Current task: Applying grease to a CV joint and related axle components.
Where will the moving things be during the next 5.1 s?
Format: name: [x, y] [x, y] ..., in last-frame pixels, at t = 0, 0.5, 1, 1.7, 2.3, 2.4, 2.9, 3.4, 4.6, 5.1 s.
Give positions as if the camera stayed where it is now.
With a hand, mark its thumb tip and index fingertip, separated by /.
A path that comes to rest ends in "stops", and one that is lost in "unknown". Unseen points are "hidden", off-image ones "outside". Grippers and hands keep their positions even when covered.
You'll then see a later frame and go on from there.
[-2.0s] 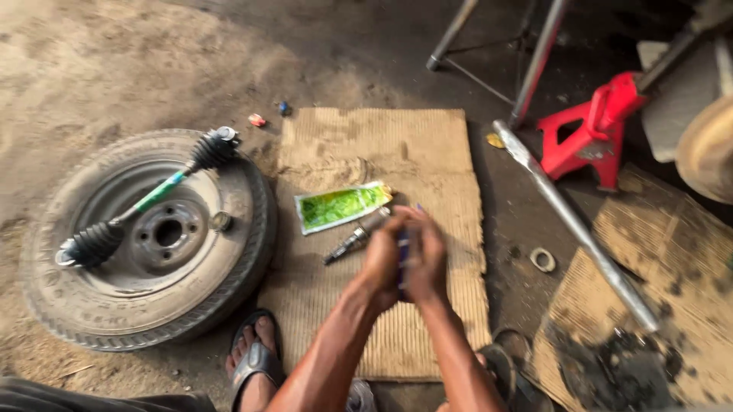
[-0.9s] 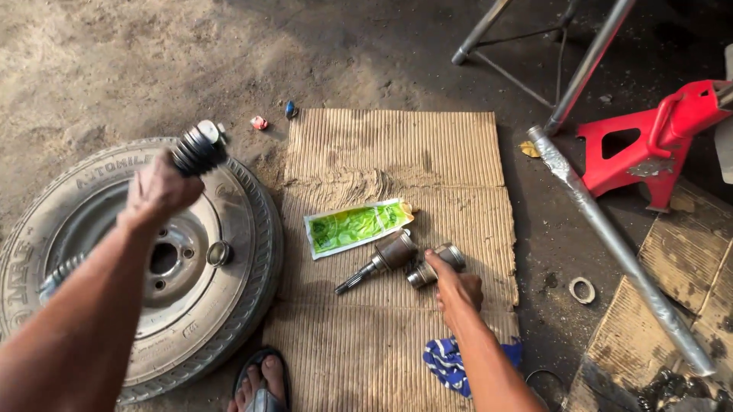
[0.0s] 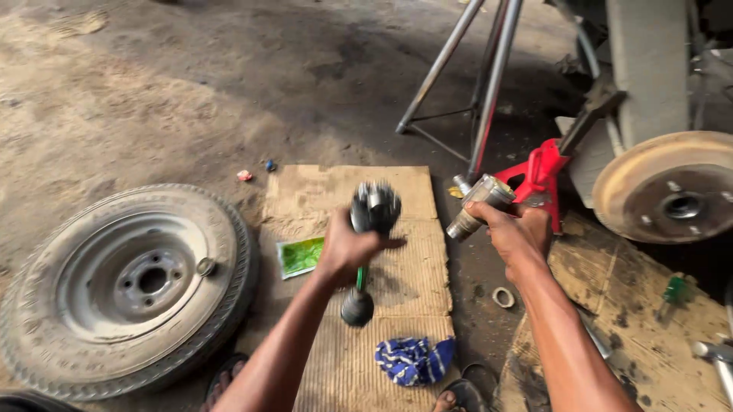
green axle shaft with black rubber boots: [363, 261] [380, 280] [376, 277] [378, 279] [375, 277] [374, 276] [374, 278] [375, 278] [382, 283] [386, 284]
metal CV joint housing with hollow stub: [481, 204] [465, 214] [457, 218] [437, 262] [417, 297] stops
left hand: [397, 239]/[383, 215] [418, 275]/[398, 232] [409, 270]/[384, 232] [409, 269]/[383, 233] [408, 267]/[382, 232] [407, 267]/[382, 233] [411, 269]/[385, 233] [413, 268]/[387, 233] [411, 287]/[402, 247] [417, 293]/[412, 253]
right hand: [473, 207]/[482, 212] [452, 229]/[462, 213] [443, 239]/[451, 219] [423, 277]/[431, 260] [404, 307]/[422, 286] [406, 306]/[425, 288] [405, 309]/[427, 288] [407, 314]/[429, 288] [461, 268]/[422, 251] [437, 288]/[423, 270]

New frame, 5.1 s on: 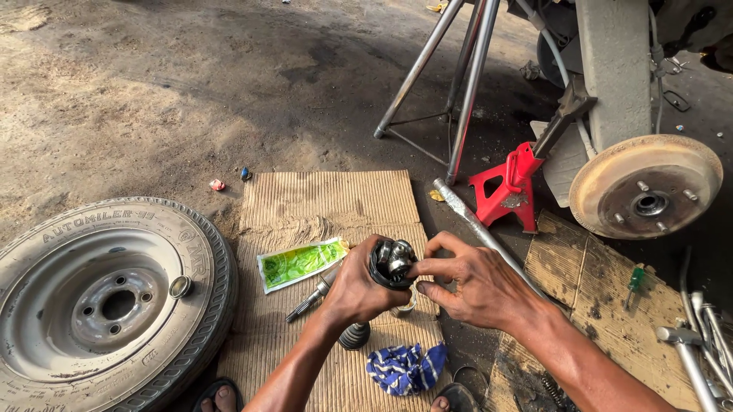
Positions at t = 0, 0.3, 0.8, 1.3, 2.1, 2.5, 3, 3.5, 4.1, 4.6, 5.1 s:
green axle shaft with black rubber boots: [373, 293] [374, 286] [376, 285] [379, 289] [372, 285] [373, 287] [377, 285] [377, 286] [380, 288] [392, 293] [389, 289]
metal CV joint housing with hollow stub: [405, 304] [405, 304] [405, 304] [405, 304] [408, 300] [451, 227] [433, 204] [419, 221] [421, 230] [440, 244] [446, 244]
left hand: [403, 300]/[397, 259] [414, 276]/[391, 248] [416, 273]/[384, 239] [417, 280]/[390, 245] [404, 281]/[382, 241] [408, 278]/[387, 242] [419, 280]/[394, 243] [420, 281]/[396, 247] [426, 289]/[407, 249] [431, 300]/[421, 256] [446, 294]/[441, 254]
right hand: [423, 294]/[408, 277] [428, 298]/[402, 267] [419, 299]/[401, 270] [437, 254]/[433, 240] [418, 293]/[393, 306] [462, 211]/[489, 197] [423, 217]/[476, 153] [404, 238]/[452, 175] [419, 246]/[444, 195] [457, 275]/[438, 223] [460, 275]/[453, 236]

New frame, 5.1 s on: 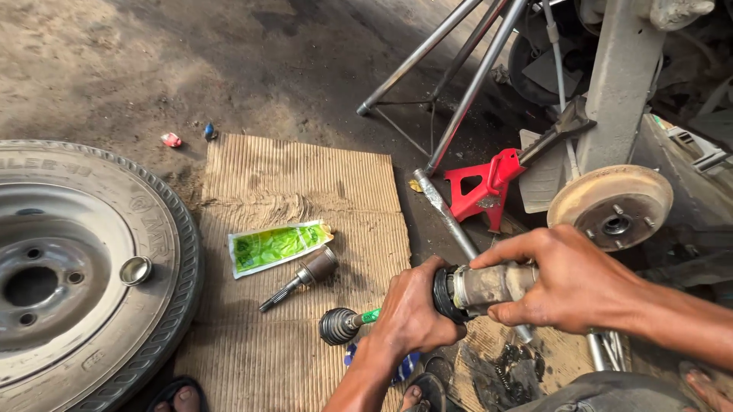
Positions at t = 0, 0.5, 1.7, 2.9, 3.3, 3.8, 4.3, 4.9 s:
green axle shaft with black rubber boots: [392, 310] [387, 302] [386, 309] [385, 308] [383, 309] [375, 308] [393, 310] [394, 311]
metal CV joint housing with hollow stub: [495, 286] [484, 278] [484, 289] [459, 279] [471, 285] [459, 289] [469, 300] [481, 282]
left hand: [459, 324]/[450, 276] [460, 318]/[457, 265] [458, 326]/[454, 273] [451, 302]/[440, 256] [446, 323]/[450, 280] [441, 334]/[446, 298] [455, 320]/[447, 280] [465, 315]/[447, 266]
right hand: [495, 316]/[478, 266] [494, 302]/[479, 260] [504, 329]/[497, 273] [483, 269]/[465, 269] [488, 316]/[477, 246] [495, 305]/[451, 258] [509, 304]/[460, 271] [503, 315]/[490, 261]

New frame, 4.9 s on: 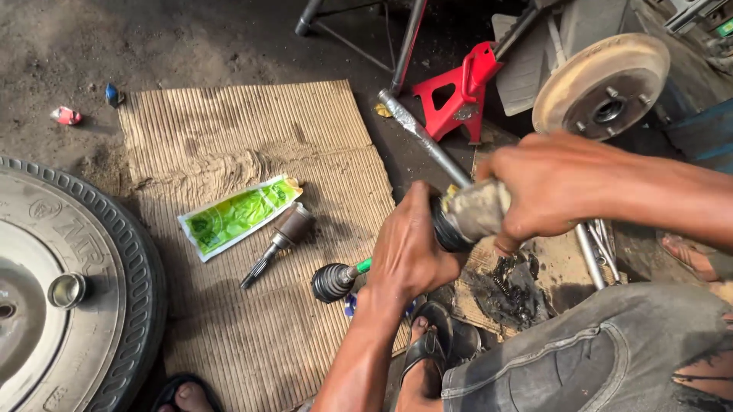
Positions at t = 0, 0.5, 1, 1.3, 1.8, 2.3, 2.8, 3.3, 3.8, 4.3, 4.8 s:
green axle shaft with black rubber boots: [383, 259] [377, 263] [380, 262] [381, 257] [379, 265] [392, 268] [369, 249] [374, 249] [376, 260] [372, 288] [380, 293]
metal CV joint housing with hollow stub: [478, 208] [473, 236] [462, 227] [460, 216] [473, 221] [487, 247] [437, 198] [452, 199] [448, 221] [388, 225] [370, 219]
left hand: [460, 245]/[431, 196] [453, 286]/[450, 244] [461, 255]/[440, 216] [453, 246]/[435, 213] [449, 258]/[433, 211] [456, 286]/[454, 249] [433, 240]/[410, 193] [442, 251]/[417, 198] [441, 261]/[419, 211] [392, 309]/[391, 216] [373, 307]/[374, 222]
right hand: [506, 239]/[481, 181] [530, 231]/[481, 198] [492, 194]/[481, 180] [493, 191]/[479, 174] [517, 239]/[499, 198] [514, 221]/[489, 196] [472, 175]/[445, 152] [450, 114]/[459, 157] [449, 161]/[461, 191] [442, 235]/[422, 180] [407, 264]/[387, 213]

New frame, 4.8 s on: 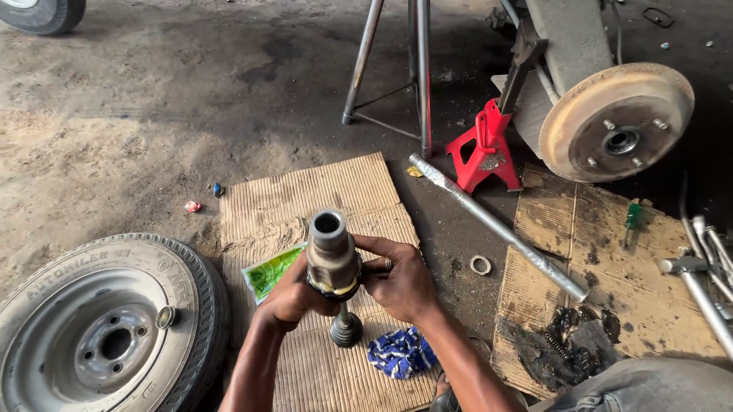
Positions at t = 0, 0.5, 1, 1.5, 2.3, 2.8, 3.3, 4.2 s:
metal CV joint housing with hollow stub: [331, 246] [343, 244] [337, 236] [343, 223] [348, 224] [351, 231] [355, 220] [350, 222]
left hand: [329, 313]/[342, 250] [337, 305]/[343, 249] [349, 300]/[348, 251] [365, 272]/[332, 240] [367, 273]/[328, 248] [376, 269]/[332, 241] [368, 273]/[334, 232] [365, 267]/[329, 248]
right hand: [367, 282]/[345, 242] [367, 274]/[362, 243] [370, 266]/[363, 241] [372, 264]/[370, 239] [370, 266]/[374, 240] [375, 271]/[375, 240] [369, 268]/[378, 241] [368, 281]/[375, 246]

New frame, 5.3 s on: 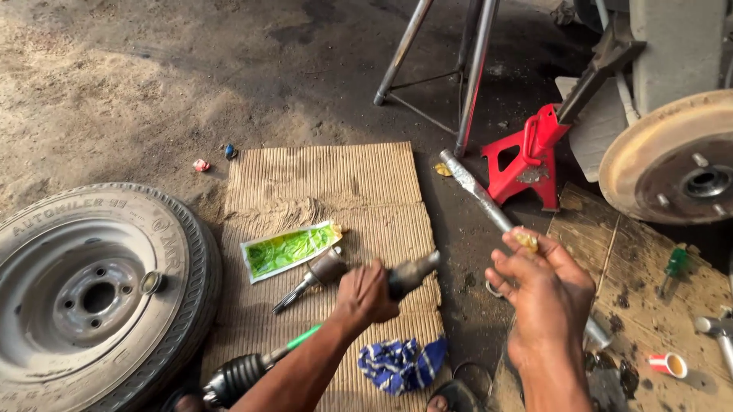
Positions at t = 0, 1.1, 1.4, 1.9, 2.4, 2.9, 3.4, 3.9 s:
green axle shaft with black rubber boots: [312, 334] [316, 310] stops
metal CV joint housing with hollow stub: [412, 274] [395, 274] stops
blue and white striped rag: [401, 364] [401, 364] [401, 364] [401, 364] [401, 364] [401, 364] [401, 364] [392, 348]
left hand: [384, 305]/[373, 283] [339, 276]/[324, 254] [339, 275]/[324, 251] [342, 275]/[319, 251] [342, 275]/[320, 249] [342, 276]/[319, 251] [341, 275]/[320, 249] [336, 255]/[308, 235]
right hand: [504, 256]/[512, 235] [333, 291]/[357, 247] [332, 289]/[348, 252] [345, 294]/[348, 256] [346, 286]/[349, 257] [346, 294]/[348, 256] [343, 295]/[348, 261] [392, 366]/[418, 322]

